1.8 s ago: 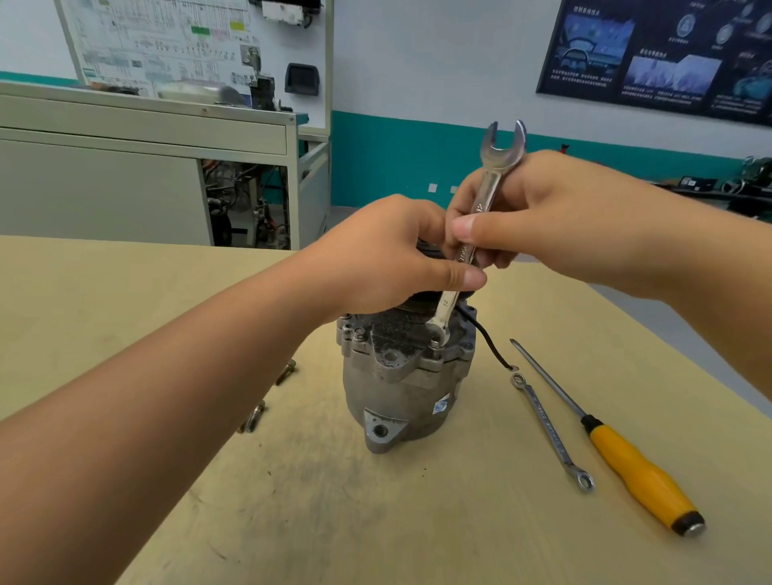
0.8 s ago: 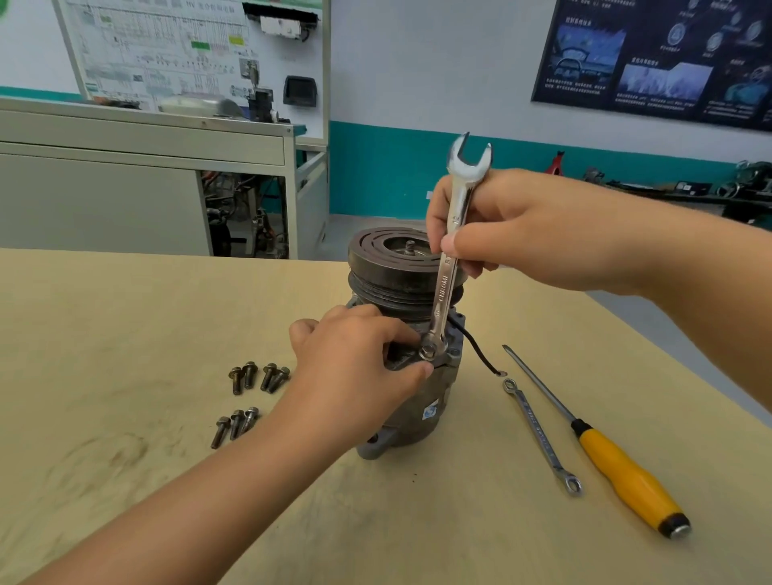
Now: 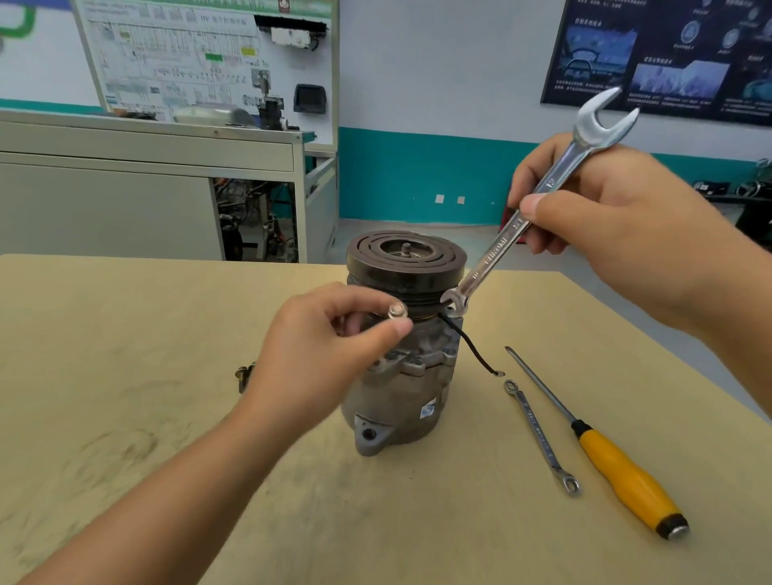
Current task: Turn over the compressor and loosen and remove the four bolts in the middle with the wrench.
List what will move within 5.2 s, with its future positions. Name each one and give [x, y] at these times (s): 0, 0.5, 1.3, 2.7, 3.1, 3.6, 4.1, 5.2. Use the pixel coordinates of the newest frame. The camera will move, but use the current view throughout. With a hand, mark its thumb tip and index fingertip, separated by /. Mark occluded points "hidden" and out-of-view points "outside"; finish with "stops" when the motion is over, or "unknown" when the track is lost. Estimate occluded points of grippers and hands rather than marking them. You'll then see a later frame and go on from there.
silver open-end wrench: [531, 207] [519, 275] [495, 322] [465, 381] [460, 377] [459, 375] [484, 359] [483, 324]
metal compressor with pulley: [405, 344] [405, 344] [405, 344] [370, 345] [363, 350] [365, 344] [361, 326] [359, 323]
flanged hex bolt: [397, 311] [244, 390] [274, 410] hidden hidden hidden hidden hidden
left hand: [414, 321]/[412, 320] [253, 387]/[259, 388] [285, 403]/[286, 391] [275, 311]/[306, 294] [354, 411]/[281, 288] [364, 412]/[310, 308] [365, 373]/[295, 298] [370, 364]/[323, 296]
right hand: [509, 199]/[501, 213] [522, 260]/[503, 264] [511, 283]/[495, 302] [482, 323]/[467, 357] [466, 318]/[444, 353] [468, 327]/[443, 352] [475, 335]/[460, 369] [464, 302]/[461, 321]

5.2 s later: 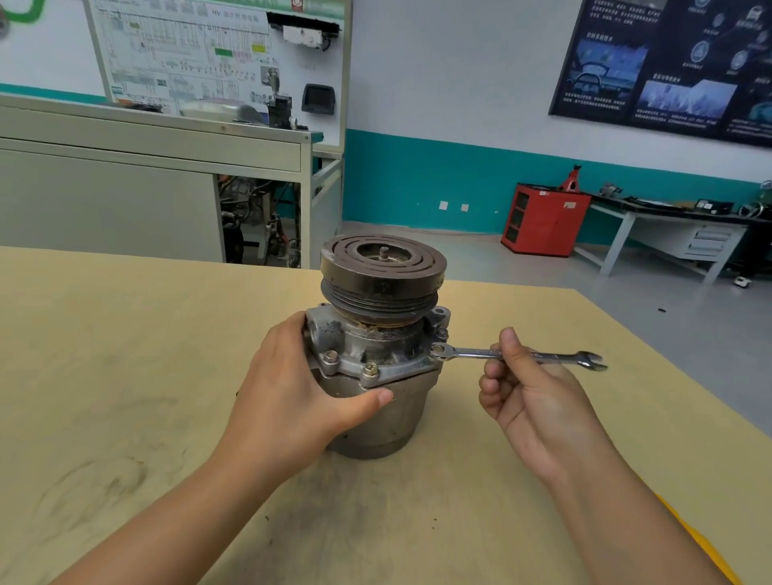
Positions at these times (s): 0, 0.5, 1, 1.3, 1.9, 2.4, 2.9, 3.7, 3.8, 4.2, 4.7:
silver open-end wrench: [519, 356] [544, 326] [534, 354] [512, 331] [537, 363] [504, 332] [531, 349] [524, 352] [504, 335] [540, 345] [538, 376]
left hand: [394, 398]/[339, 315] [391, 401]/[341, 318] [393, 401]/[340, 317] [385, 403]/[335, 310] [378, 401]/[330, 304] stops
right hand: [498, 330]/[492, 350] [531, 303]/[520, 318] [508, 328]/[503, 339] [501, 311]/[488, 329] [514, 336]/[507, 346] [491, 313]/[486, 331] [521, 326]/[510, 339] [504, 327]/[495, 343] [494, 312]/[488, 333] [517, 322]/[514, 338] [508, 345]/[512, 359]

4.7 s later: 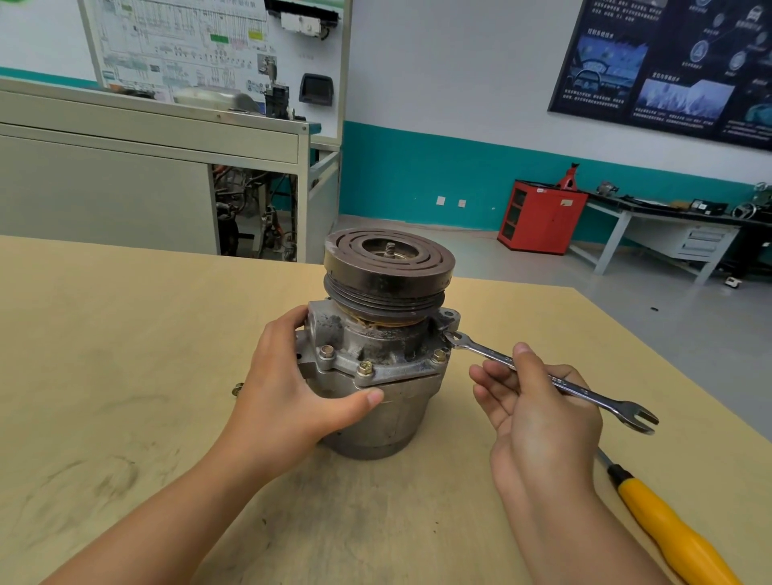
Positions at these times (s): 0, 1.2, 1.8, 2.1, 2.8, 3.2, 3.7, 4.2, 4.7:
silver open-end wrench: [545, 378] [484, 274] [486, 247] [481, 249] [492, 247] [481, 246] [485, 243] stops
left hand: [381, 401]/[327, 303] [381, 403]/[326, 304] [380, 404]/[327, 302] [380, 405]/[331, 302] [459, 186]/[452, 131] [501, 239]/[512, 233] [494, 232]/[508, 239] [503, 241]/[495, 245] [498, 235]/[517, 224]
right hand: [515, 345]/[519, 360] [464, 260]/[465, 290] [457, 250]/[464, 280] [448, 258]/[456, 281] [455, 256]/[462, 283] [448, 258]/[453, 282] [451, 254]/[457, 283] [452, 259]/[458, 289] [466, 259]/[458, 284]

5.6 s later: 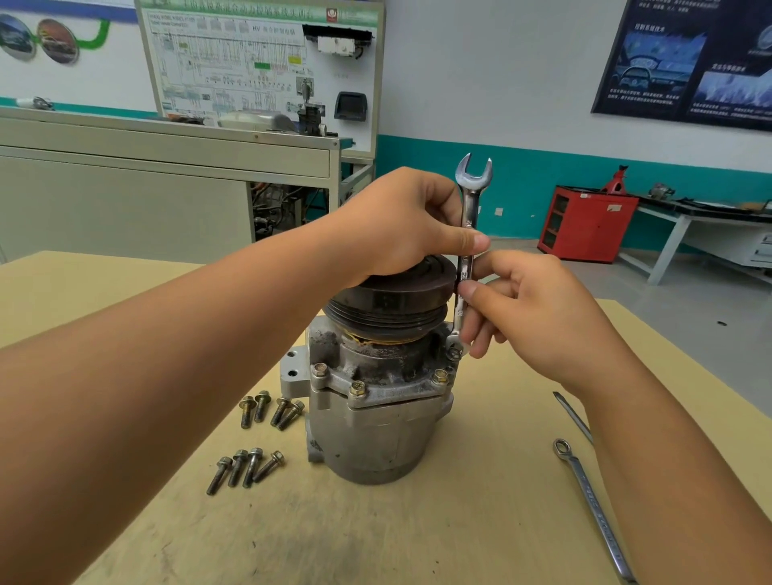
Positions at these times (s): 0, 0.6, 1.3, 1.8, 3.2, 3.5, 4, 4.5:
silver open-end wrench: [466, 257] [463, 257] [484, 264] [481, 258] [497, 262] [495, 261] [485, 259] [464, 258]
left hand: [496, 241]/[458, 239] [477, 239]/[455, 243] [525, 264]/[491, 262] [496, 244]/[509, 242] [535, 236]/[492, 249] [519, 223]/[494, 244] [512, 248]/[500, 244] [479, 233]/[450, 237]
right hand: [456, 277]/[449, 286] [443, 304]/[450, 311] [444, 311]/[450, 326] [448, 305]/[444, 324] [436, 315]/[456, 323] [446, 313]/[462, 320] [445, 310]/[451, 314] [438, 319]/[442, 325]

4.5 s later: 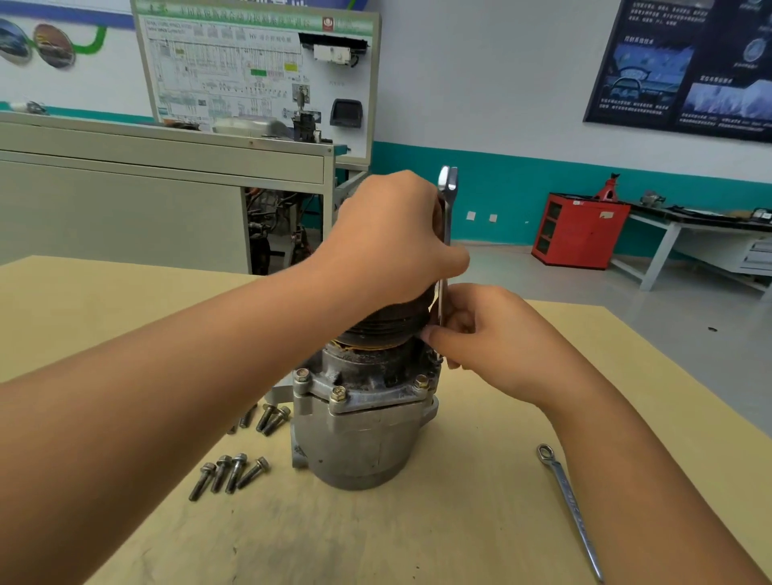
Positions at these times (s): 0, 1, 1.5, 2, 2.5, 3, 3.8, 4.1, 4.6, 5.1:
silver open-end wrench: [444, 265] [467, 266] [445, 264] [471, 270] [472, 268] [445, 263] [473, 271] [470, 267] [445, 264] [465, 270]
left hand: [459, 241]/[428, 245] [489, 255]/[492, 253] [470, 248]/[430, 246] [497, 266]/[470, 261] [498, 251]/[505, 248] [471, 244]/[435, 247] [503, 252]/[471, 258] [493, 236]/[466, 248] [477, 246]/[446, 254] [491, 272]/[492, 279]
right hand: [420, 325]/[424, 331] [428, 320]/[432, 322] [420, 327]/[435, 334] [425, 326]/[418, 331] [426, 320]/[428, 331] [415, 324]/[432, 335] [415, 320]/[434, 328] [428, 321]/[435, 318] [427, 321]/[430, 325] [425, 320]/[439, 332]

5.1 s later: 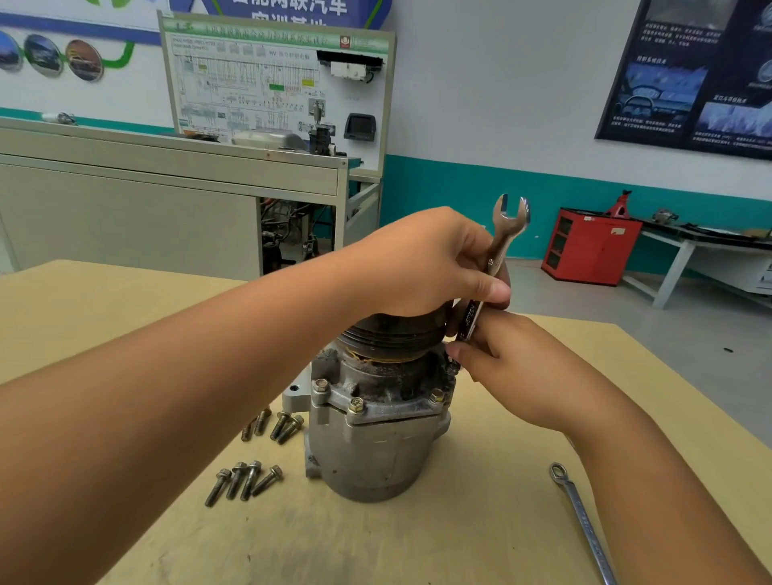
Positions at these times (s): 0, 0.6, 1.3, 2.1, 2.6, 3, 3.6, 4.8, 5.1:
silver open-end wrench: [482, 287] [496, 287] [460, 279] [473, 272] [485, 278] [497, 282] [480, 282] [470, 276] [463, 275]
left hand: [509, 291]/[510, 297] [511, 269]/[523, 262] [475, 264]/[443, 266] [505, 251]/[462, 259] [524, 260]/[486, 267] [541, 258]/[521, 269] [511, 271]/[507, 276] [497, 241]/[491, 260] [496, 232]/[495, 266]
right hand: [441, 335]/[456, 347] [445, 335]/[449, 348] [439, 334]/[433, 333] [443, 322]/[443, 330] [450, 331]/[451, 341] [463, 336]/[457, 346] [436, 332]/[447, 339] [445, 327]/[449, 315] [446, 329]/[451, 325]

